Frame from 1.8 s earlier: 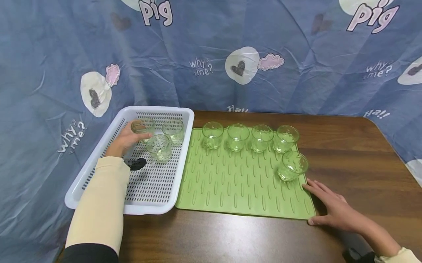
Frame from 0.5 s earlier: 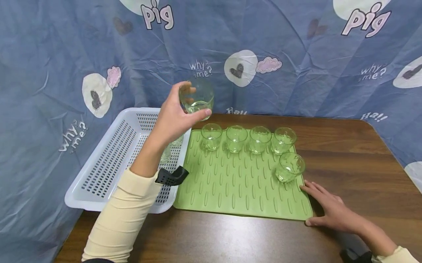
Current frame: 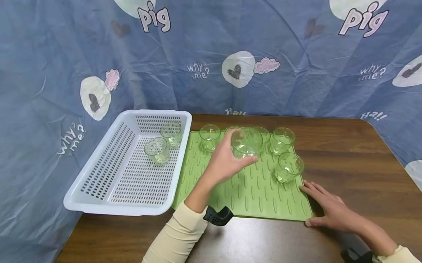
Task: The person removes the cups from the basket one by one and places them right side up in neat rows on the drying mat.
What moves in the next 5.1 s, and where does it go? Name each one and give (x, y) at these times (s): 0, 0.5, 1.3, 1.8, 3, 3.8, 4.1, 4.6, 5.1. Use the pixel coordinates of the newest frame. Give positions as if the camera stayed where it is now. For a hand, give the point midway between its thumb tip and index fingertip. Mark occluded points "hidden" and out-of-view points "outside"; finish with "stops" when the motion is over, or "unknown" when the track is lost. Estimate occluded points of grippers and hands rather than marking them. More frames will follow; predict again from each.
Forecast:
clear green glass cup: (247, 145) (252, 158) (258, 161) (261, 164) stops
left hand: (242, 143) (248, 155) (253, 159) (255, 162) (255, 162) (239, 158) (210, 149) (153, 131) (148, 141)

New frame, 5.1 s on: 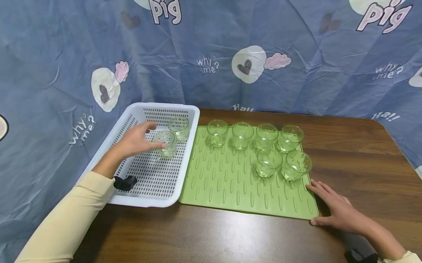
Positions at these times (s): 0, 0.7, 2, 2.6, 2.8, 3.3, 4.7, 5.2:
clear green glass cup: (165, 145) (166, 143) (159, 136) (161, 114) (172, 108) (193, 106) (239, 159) (239, 159)
left hand: (156, 135) (163, 140) (157, 133) (158, 111) (169, 104) (191, 99) (234, 155) (234, 156)

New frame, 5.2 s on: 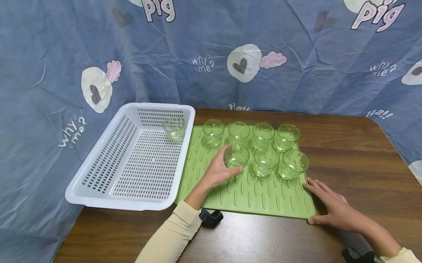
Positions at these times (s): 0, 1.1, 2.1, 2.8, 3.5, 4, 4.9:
left hand: (231, 156) (230, 157) (231, 158) (208, 155) (147, 113) (155, 113) (171, 122)

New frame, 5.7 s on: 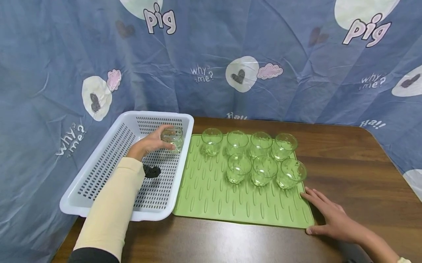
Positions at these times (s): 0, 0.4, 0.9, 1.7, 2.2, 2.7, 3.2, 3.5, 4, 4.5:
clear green glass cup: (173, 140) (168, 138) (163, 129) (181, 124) (203, 128) (213, 142) (208, 158) (209, 161) stops
left hand: (169, 136) (165, 135) (159, 126) (176, 119) (198, 125) (207, 139) (202, 156) (203, 158) stops

